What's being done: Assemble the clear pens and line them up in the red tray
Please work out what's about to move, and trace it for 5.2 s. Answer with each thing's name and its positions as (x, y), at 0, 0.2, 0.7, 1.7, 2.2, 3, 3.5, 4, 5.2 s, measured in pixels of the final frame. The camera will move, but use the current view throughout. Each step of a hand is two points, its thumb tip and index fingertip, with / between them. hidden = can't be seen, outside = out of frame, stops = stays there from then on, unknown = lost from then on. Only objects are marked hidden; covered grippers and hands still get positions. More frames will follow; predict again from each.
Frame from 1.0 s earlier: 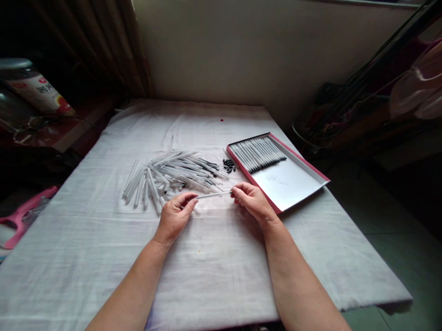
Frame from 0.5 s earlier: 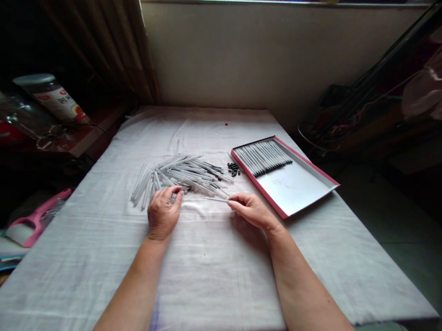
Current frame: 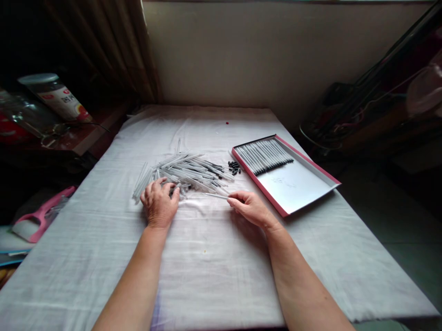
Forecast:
clear pen with black end: (221, 197) (221, 196) (221, 195) (217, 201) (214, 203) (230, 186) (282, 142) (278, 144) (282, 149)
clear pen cap: hidden (173, 190) (183, 190) (197, 196) (201, 201) (217, 182) (275, 136) hidden hidden
left hand: (178, 189)/(175, 187) (180, 188)/(180, 185) (187, 190)/(187, 185) (201, 195)/(201, 192) (207, 201)/(206, 199) (198, 192)/(195, 187) (192, 190)/(194, 191) (194, 190)/(195, 191) (197, 194)/(199, 193)
right hand: (228, 200)/(226, 204) (228, 200)/(226, 205) (228, 198)/(226, 201) (222, 205)/(220, 208) (221, 206)/(216, 208) (232, 191)/(228, 190) (283, 146)/(284, 148) (279, 150)/(276, 150) (228, 184)/(226, 181)

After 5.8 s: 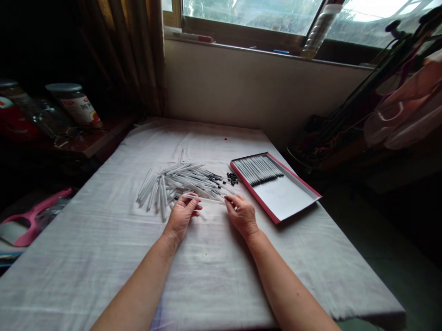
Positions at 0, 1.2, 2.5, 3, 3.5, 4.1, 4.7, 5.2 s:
clear pen barrel: (202, 199) (200, 194) (202, 195) (216, 203) (211, 203) (201, 194) (219, 205) (220, 205)
thin pen refill: (227, 196) (250, 188) (241, 191) (223, 201) hidden hidden hidden hidden
small black pen end plug: hidden hidden hidden hidden (227, 197) (225, 198) (237, 199) (235, 201)
left hand: (202, 198)/(196, 196) (195, 195)/(189, 193) (198, 195)/(192, 194) (210, 208)/(206, 206) (212, 208)/(210, 206) (202, 200)/(203, 197) (212, 211)/(212, 207) (212, 211)/(212, 208)
right hand: (227, 200)/(223, 197) (260, 186)/(258, 189) (257, 187)/(254, 190) (232, 195)/(230, 198) (239, 189)/(232, 196) (226, 200)/(223, 198) (238, 200)/(235, 197) (236, 204)/(232, 200)

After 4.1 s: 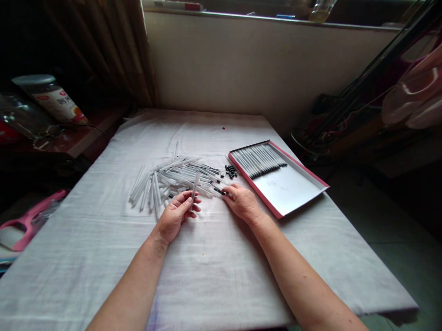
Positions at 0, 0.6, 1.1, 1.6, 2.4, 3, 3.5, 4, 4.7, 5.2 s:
clear pen barrel: (194, 192) (215, 203) (216, 203) (216, 207) (217, 209) (217, 207) (217, 207) (218, 205) (217, 206) (214, 212)
small black pen end plug: (222, 193) (234, 196) (232, 198) (231, 203) (232, 207) (231, 205) (232, 204) (234, 201) (233, 203) hidden
left hand: (195, 199)/(197, 195) (207, 211)/(207, 205) (207, 210)/(208, 206) (206, 213)/(209, 209) (206, 214)/(209, 209) (206, 213)/(209, 208) (207, 213)/(209, 209) (207, 210)/(208, 209) (206, 209)/(205, 208) (209, 214)/(209, 211)
right hand: (223, 196)/(220, 193) (236, 197)/(233, 193) (233, 201)/(229, 197) (233, 203)/(229, 206) (233, 201)/(235, 213) (233, 201)/(233, 211) (233, 201)/(233, 210) (235, 202)/(233, 200) (234, 200)/(234, 208) (220, 216)/(216, 207)

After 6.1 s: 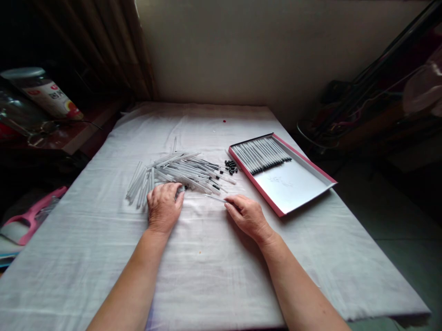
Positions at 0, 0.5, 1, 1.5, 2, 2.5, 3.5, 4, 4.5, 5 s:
clear pen barrel: (219, 198) (219, 198) (218, 203) (218, 203) (214, 212) (212, 212) (279, 142) (278, 144) (279, 148) (279, 148)
clear pen cap: (180, 189) (186, 192) (195, 196) (196, 198) (203, 210) (203, 212) (274, 136) hidden hidden hidden
left hand: (182, 193)/(181, 187) (190, 194)/(188, 189) (197, 200)/(199, 193) (198, 200)/(198, 197) (206, 213)/(207, 209) (205, 214)/(207, 213) (199, 197)/(199, 194) stops

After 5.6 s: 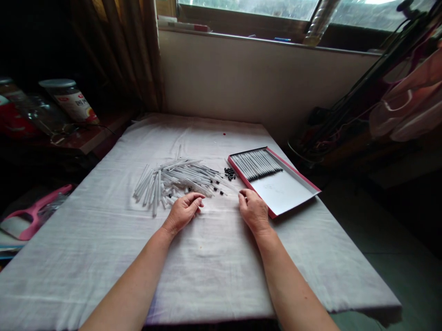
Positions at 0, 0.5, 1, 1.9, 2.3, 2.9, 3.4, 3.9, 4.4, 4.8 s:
clear pen barrel: hidden (198, 202) (198, 198) (205, 198) (198, 194) (182, 192) (184, 192) (198, 193) (206, 198) (216, 188)
thin black-ink pen refill: hidden hidden (229, 194) (239, 187) (239, 187) (228, 192) (225, 191) (210, 194) hidden hidden
left hand: (205, 198)/(205, 198) (194, 191)/(196, 195) (204, 200)/(203, 196) (202, 203)/(206, 197) (199, 198)/(201, 195) (182, 190)/(181, 190) (181, 191)/(183, 190) (194, 192)/(191, 192) (200, 197)/(197, 196) (188, 190)/(181, 181)
right hand: (240, 194)/(238, 192) (213, 207)/(210, 208) (227, 195)/(226, 194) (255, 182)/(252, 182) (260, 179)/(259, 181) (248, 183)/(248, 185) (243, 185)/(243, 186) (219, 195)/(219, 195) (222, 198)/(216, 196) (233, 190)/(229, 189)

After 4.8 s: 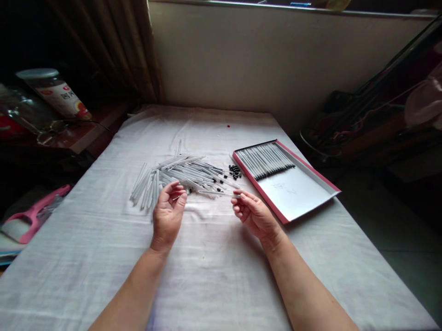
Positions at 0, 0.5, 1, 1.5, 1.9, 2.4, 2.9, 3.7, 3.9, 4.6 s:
clear pen barrel: (220, 192) (213, 199) (204, 200) (215, 204) (214, 205) stops
small black pen end plug: (222, 192) (222, 192) (222, 193) (234, 200) (230, 201) (230, 201) (229, 201) stops
left hand: (187, 195)/(179, 184) (202, 207)/(207, 199) (199, 205)/(202, 199) (207, 212)/(212, 204) stops
right hand: (239, 195)/(234, 193) (229, 193)/(224, 191) (224, 194)/(222, 194) (232, 196)/(232, 201) (229, 204)/(226, 201) (229, 204)/(226, 202) (229, 205)/(225, 203) (229, 207)/(226, 207) (230, 205)/(228, 215) (229, 208)/(226, 206)

